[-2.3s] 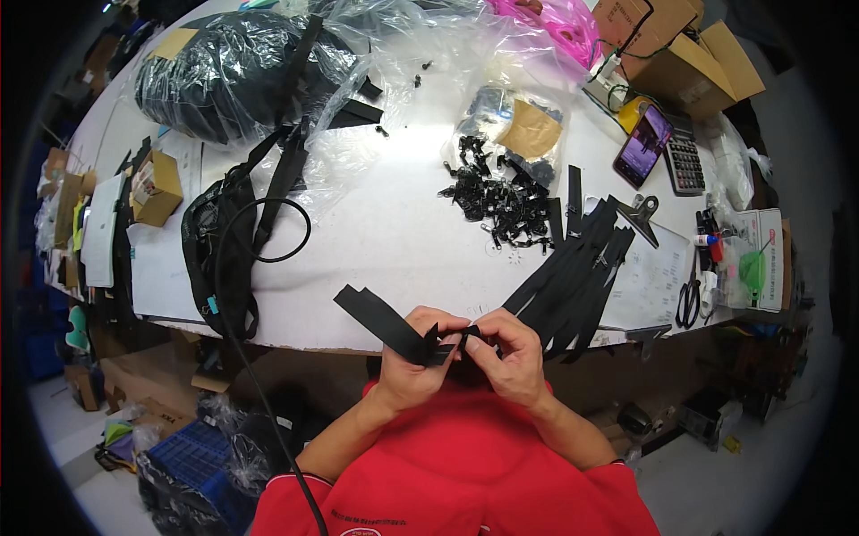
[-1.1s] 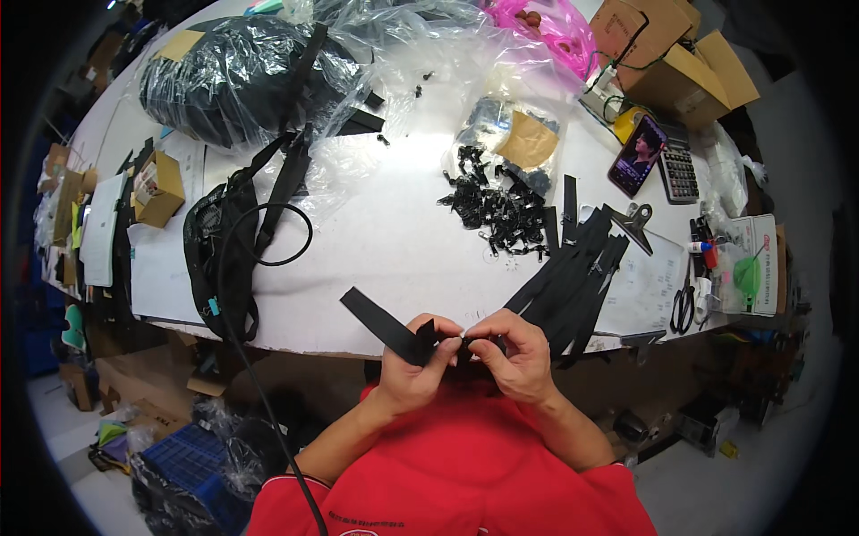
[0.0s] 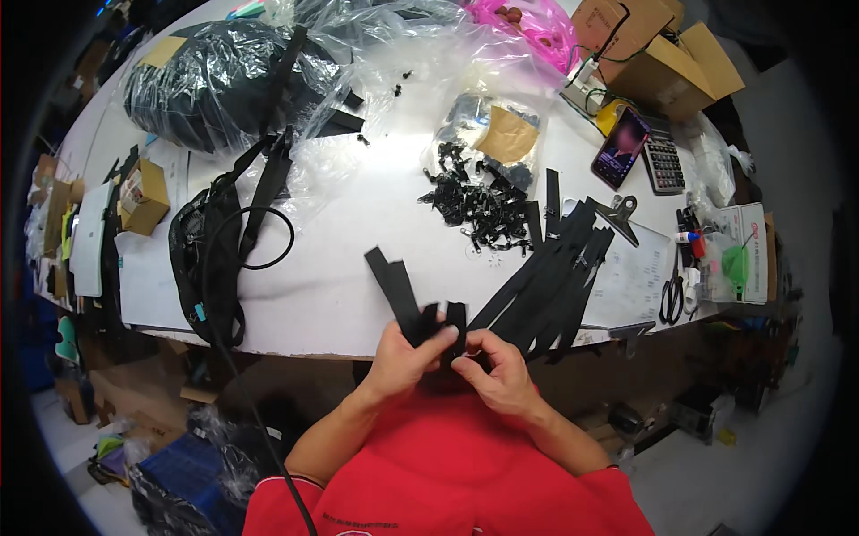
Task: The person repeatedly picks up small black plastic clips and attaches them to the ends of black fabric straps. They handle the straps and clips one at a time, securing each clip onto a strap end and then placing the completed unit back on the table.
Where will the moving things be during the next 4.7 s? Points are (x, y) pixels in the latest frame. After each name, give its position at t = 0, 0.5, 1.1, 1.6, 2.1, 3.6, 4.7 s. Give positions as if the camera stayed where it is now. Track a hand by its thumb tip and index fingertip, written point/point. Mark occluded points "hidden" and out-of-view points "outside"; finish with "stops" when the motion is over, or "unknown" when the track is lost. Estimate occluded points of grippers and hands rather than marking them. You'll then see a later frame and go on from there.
black fabric zipper strap: (413, 322) (380, 322) (375, 339) (381, 333) (396, 326) (387, 344) (399, 319)
left hand: (450, 325)/(449, 322) (421, 309)/(417, 304) (428, 335)/(437, 323) (432, 333)/(437, 321) (432, 329)/(442, 320) (440, 345)/(443, 333) (438, 328)/(442, 330)
right hand: (450, 364)/(455, 347) (440, 374)/(441, 354) (444, 343)/(444, 332) (449, 338)/(449, 330) (449, 335)/(452, 331) (447, 348)/(453, 344) (441, 370)/(452, 364)

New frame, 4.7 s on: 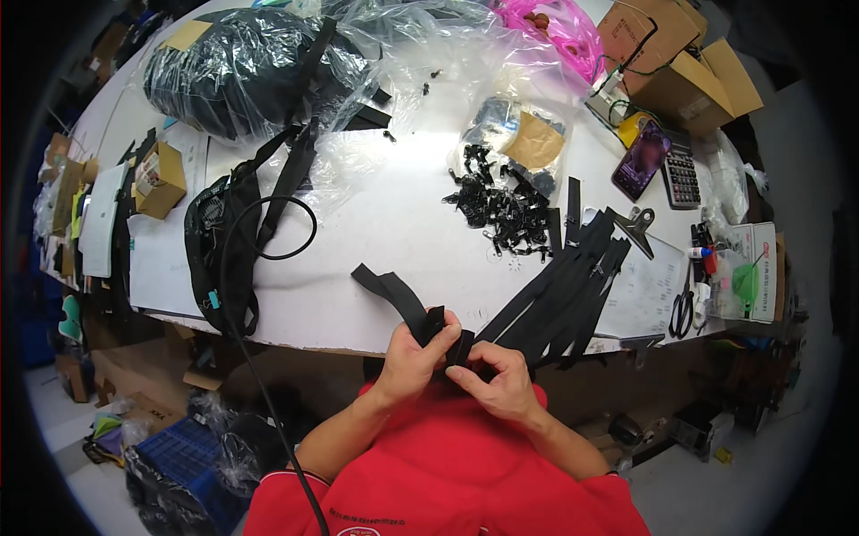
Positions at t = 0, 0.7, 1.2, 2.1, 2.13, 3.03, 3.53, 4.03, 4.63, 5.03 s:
black fabric zipper strap: (416, 318) (410, 338) (405, 329) (400, 326) (400, 324) (408, 335) (411, 335) (409, 335) (408, 340) (400, 340)
small black clip: hidden hidden hidden (482, 290) (481, 301) (474, 338) (470, 341) (467, 336) (467, 335) hidden
left hand: (454, 328)/(458, 330) (469, 354)/(454, 340) (456, 337)/(459, 331) (448, 335)/(450, 330) (449, 336)/(451, 330) (461, 343)/(466, 331) (457, 344)/(467, 334) (454, 341)/(465, 331) (453, 340)/(465, 328) (446, 337)/(459, 330)
right hand: (455, 370)/(466, 365) (489, 336)/(489, 310) (488, 343)/(485, 320) (490, 296)/(491, 284) (488, 304)/(489, 292) (476, 343)/(480, 332) (475, 349)/(474, 347) (473, 343)/(473, 342) (466, 343)/(472, 342) (463, 343)/(466, 341)

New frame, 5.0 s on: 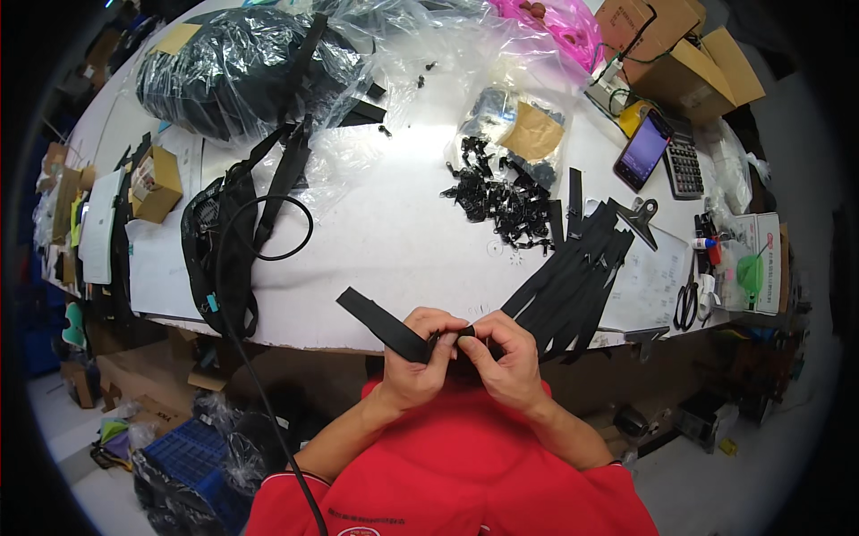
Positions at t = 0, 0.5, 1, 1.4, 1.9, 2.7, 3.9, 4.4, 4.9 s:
black fabric zipper strap: (400, 338) (394, 338) (423, 307) (425, 326) (422, 321) (406, 322) (383, 316) (407, 322) (406, 324)
small black clip: hidden hidden hidden hidden hidden (514, 275) (473, 329) (506, 309) (499, 309)
left hand: (448, 334)/(460, 327) (453, 336)/(454, 331) (435, 311)/(474, 307) (461, 331)/(467, 311) (474, 346)/(473, 339) (453, 345)/(458, 337) (427, 326)/(430, 318) (451, 340)/(454, 333) (456, 342)/(457, 334)
right hand: (465, 340)/(468, 338) (467, 340)/(477, 332) (554, 310)/(565, 302) (489, 334)/(490, 307) (485, 347)/(486, 328) (519, 277)/(514, 265) (482, 337)/(484, 325) (517, 308)/(498, 293) (505, 317)/(500, 301)

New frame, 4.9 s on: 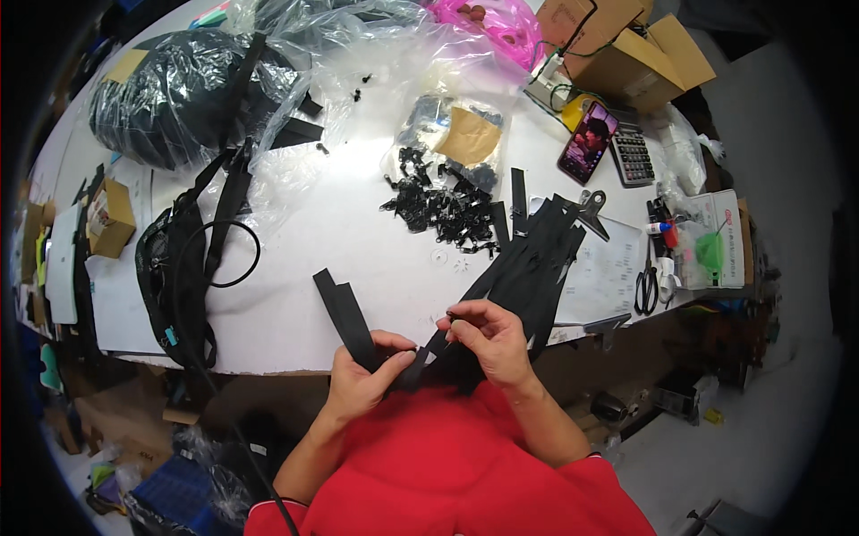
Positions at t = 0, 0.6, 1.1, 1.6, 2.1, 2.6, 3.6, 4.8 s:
black fabric zipper strap: (358, 340) (377, 344) (380, 346) (373, 350) (371, 346) (369, 347) (371, 340) (368, 325)
small black clip: (450, 318) (435, 347) (432, 351) (431, 353) (426, 349) (420, 348) (424, 357) hidden
left hand: (409, 354)/(410, 346) (424, 356)/(424, 341) (428, 358)/(423, 340) (418, 356)/(424, 343) (413, 353)/(422, 342) (414, 352)/(421, 339) (415, 350)/(412, 348) (423, 342)/(412, 314)
right hand: (456, 325)/(450, 309) (442, 353)/(445, 338) (442, 363)/(442, 348) (436, 359)/(435, 354) (430, 356)/(431, 350) (425, 354)/(431, 351) (424, 371)/(428, 358) (446, 333)/(434, 319)

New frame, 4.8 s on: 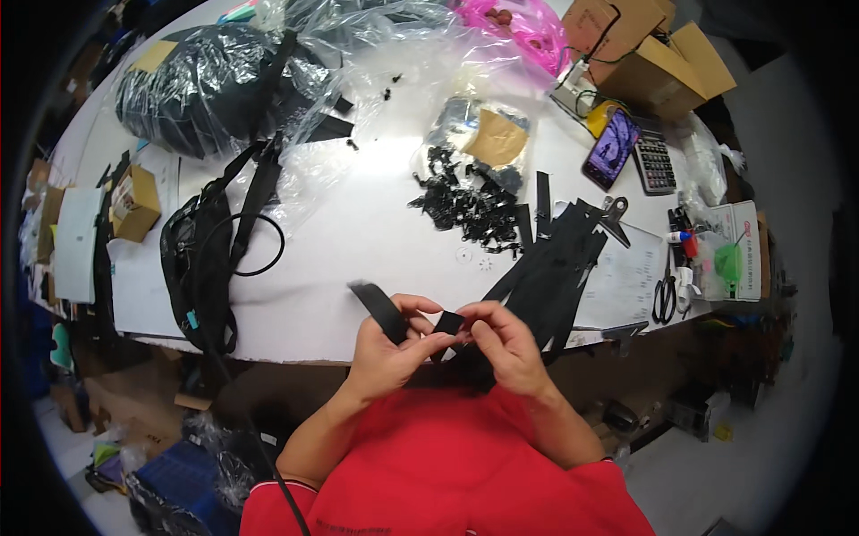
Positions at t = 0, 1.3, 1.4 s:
black fabric zipper strap: (391, 319) (386, 332) (394, 336)
left hand: (444, 338)/(435, 310) (427, 344)/(432, 337) (431, 346)/(437, 338)
right hand: (467, 330)/(456, 316) (493, 293)/(497, 278) (486, 307)/(492, 290)

